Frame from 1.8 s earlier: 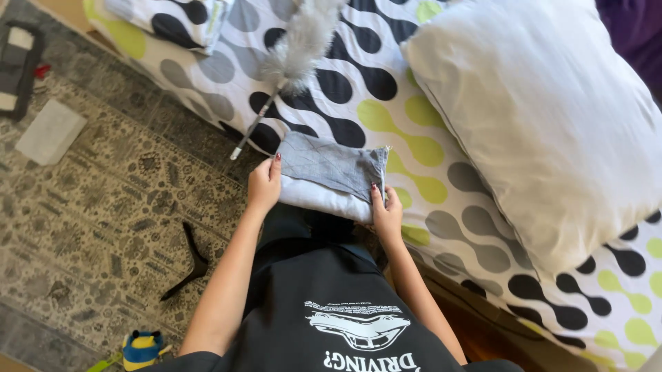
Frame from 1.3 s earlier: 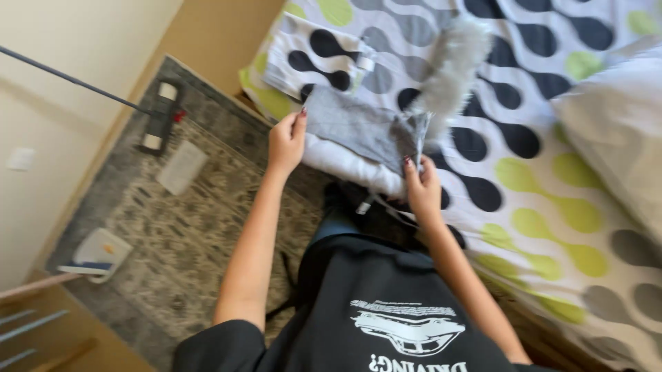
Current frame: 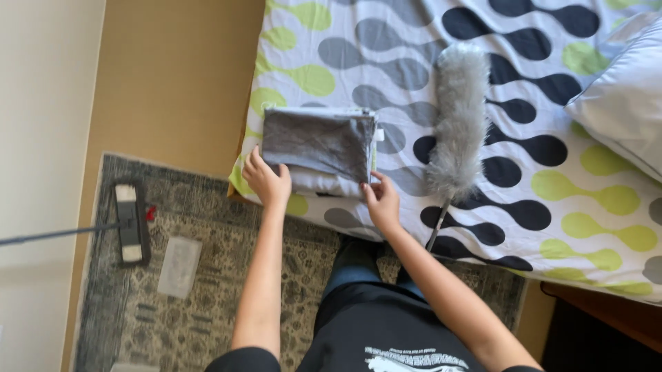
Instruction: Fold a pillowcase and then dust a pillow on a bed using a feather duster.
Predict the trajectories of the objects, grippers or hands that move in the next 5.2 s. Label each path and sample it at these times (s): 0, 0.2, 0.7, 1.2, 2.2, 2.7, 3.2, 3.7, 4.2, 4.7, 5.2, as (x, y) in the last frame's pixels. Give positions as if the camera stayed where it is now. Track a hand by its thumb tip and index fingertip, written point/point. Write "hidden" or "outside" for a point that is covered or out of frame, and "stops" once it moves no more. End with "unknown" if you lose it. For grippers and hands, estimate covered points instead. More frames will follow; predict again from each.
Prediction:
folded gray pillowcase: (318, 151) (317, 161) (333, 160) (351, 154) stops
gray feather duster: (457, 139) (457, 139) (472, 155) (434, 146) outside outside outside outside (661, 193) outside outside
white pillow: (629, 93) (629, 93) (629, 93) (629, 93) (629, 93) (629, 93) outside outside outside outside outside
left hand: (279, 164)/(258, 149) (334, 179)/(316, 143) (410, 183)/(398, 143) (444, 213)/(410, 192) outside (612, 86)/(587, 78) (650, 92)/(594, 82) (631, 199)/(583, 190) (608, 236)/(571, 223) (592, 231)/(552, 227) outside
right hand: (365, 185)/(371, 170) (380, 194)/(389, 183) (445, 241)/(457, 235) (408, 269)/(419, 258) outside outside outside outside outside outside outside

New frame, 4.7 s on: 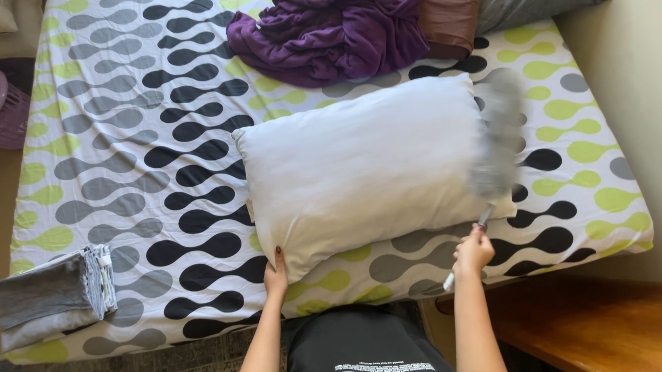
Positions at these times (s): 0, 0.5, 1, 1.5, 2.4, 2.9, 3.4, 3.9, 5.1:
gray feather duster: (494, 151) (344, 149) (518, 211) (360, 152) (498, 172) (275, 191) (298, 190) (518, 106) (479, 127)
white pillow: (367, 170) (370, 162) (354, 155) (361, 170) (350, 167) (364, 179) (368, 169) (353, 168) (367, 175)
left hand: (279, 249)/(279, 256) (234, 222)/(260, 211) (211, 194)/(238, 179) (250, 252)/(265, 264) (234, 251)/(228, 254) (290, 201)/(262, 189) (306, 198)/(279, 185) (307, 200)/(279, 186) (375, 182)/(353, 158)
right hand: (472, 225)/(469, 221) (362, 263)/(360, 261) (465, 278)/(454, 283) (362, 273)/(362, 269) (445, 257)/(435, 258) (346, 258)/(344, 260) (376, 225)/(372, 221) (506, 186)/(509, 182) (511, 196)/(513, 191)

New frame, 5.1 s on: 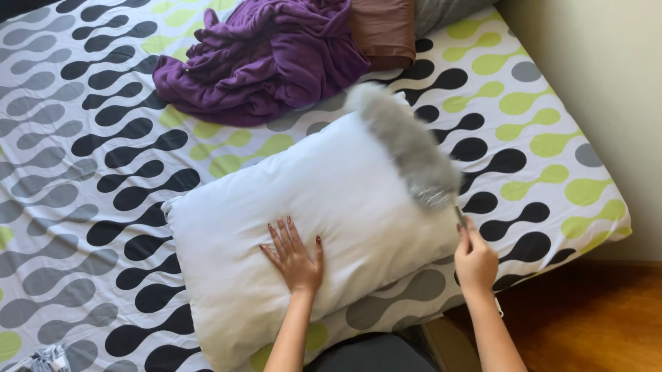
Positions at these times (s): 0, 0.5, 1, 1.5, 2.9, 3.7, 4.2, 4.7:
gray feather duster: (414, 158) (310, 190) (410, 130) (258, 216) (245, 217) (151, 244) (203, 246) (282, 276)
white pillow: (310, 227) (308, 224) (297, 229) (326, 214) (326, 214) (326, 214) (326, 214) (320, 190)
left hand: (317, 239)/(287, 220) (316, 246)/(287, 227) (316, 241)/(287, 225) (300, 265)/(298, 250) (213, 277)/(220, 280) (155, 312)/(174, 314) (282, 311)/(275, 291) (227, 317)/(230, 304)
right hand: (458, 229)/(459, 222) (397, 225)/(389, 208) (436, 207)/(439, 192) (322, 287)/(317, 267) (292, 279)/(304, 251) (291, 271)/(305, 248) (288, 272)/(274, 253) (336, 299)/(333, 288)

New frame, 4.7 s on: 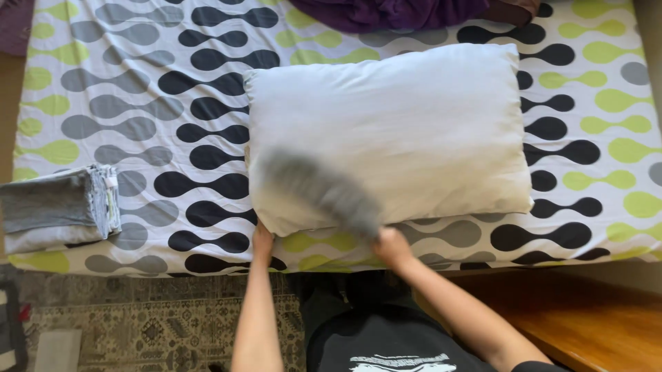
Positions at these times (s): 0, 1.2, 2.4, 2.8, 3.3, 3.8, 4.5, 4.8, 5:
gray feather duster: (331, 198) (295, 238) (527, 210) (334, 225) (455, 252) (490, 260) (347, 222) (498, 212) (539, 235)
white pillow: (388, 136) (412, 145) (371, 138) (374, 137) (365, 137) (364, 142) (361, 141) (341, 172) (350, 169)
left hand: (263, 220)/(266, 211) (271, 233)/(276, 233) (239, 179)/(249, 181) (266, 205)/(262, 200) (269, 213)/(275, 222) (348, 206)/(354, 218) (315, 214)/(323, 239) (299, 241)/(293, 272) (315, 243)/(316, 261)
right hand: (373, 237)/(374, 226) (338, 271)/(336, 254) (484, 238)/(470, 254) (385, 252)/(386, 244) (457, 297)/(457, 302) (498, 298)/(476, 304) (406, 241)/(404, 231) (494, 258)/(498, 255) (524, 264)/(529, 266)

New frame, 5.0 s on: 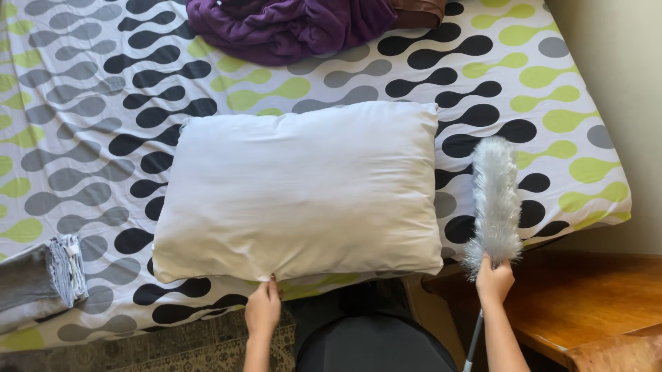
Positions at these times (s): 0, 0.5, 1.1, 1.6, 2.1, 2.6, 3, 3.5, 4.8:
gray feather duster: (495, 219) (366, 194) (474, 176) (418, 166) (360, 166) (240, 228) (268, 199) (215, 234) (246, 198)
white pillow: (300, 192) (301, 192) (299, 207) (292, 208) (284, 190) (319, 195) stops
left hand: (272, 274)/(280, 290) (365, 219)/(362, 236) (366, 228)/(357, 246) (356, 237)/(346, 255) (305, 240)/(302, 249) (148, 227)/(163, 233) (128, 234)/(138, 231) (112, 252)/(136, 241) (186, 243)/(201, 246)
right hand: (486, 251)/(494, 251) (410, 240)/(415, 227) (472, 196)/(469, 212) (439, 207)/(441, 206) (368, 230)/(370, 223) (296, 253)/(295, 245) (287, 259)/(288, 260) (263, 284)/(262, 274) (285, 247)/(283, 231)

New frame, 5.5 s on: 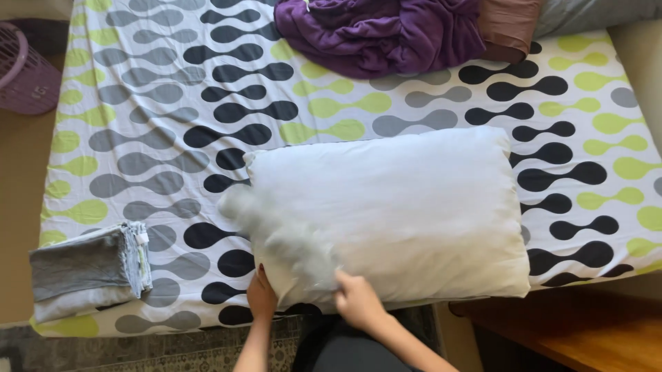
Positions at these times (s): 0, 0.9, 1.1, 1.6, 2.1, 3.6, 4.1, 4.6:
gray feather duster: (290, 246) (473, 178) (385, 173) (246, 224) (273, 180) (508, 195) (285, 215) (515, 233)
white pillow: (388, 217) (379, 224) (375, 224) (366, 237) (385, 213) (361, 213) (375, 214) (365, 197)
left hand: (263, 270)/(263, 269) (232, 186)/(239, 192) (236, 168)/(241, 174) (257, 153)/(265, 160) (252, 165)/(259, 174) (238, 212)/(232, 209) (255, 225)/(250, 210) (252, 199)/(239, 195)
right hand: (346, 282)/(339, 262) (464, 211)/(465, 225) (374, 223)/(377, 223) (259, 271)/(265, 257) (307, 226)/(306, 220) (496, 226)/(498, 227) (328, 270)/(321, 243) (497, 280)/(494, 281)

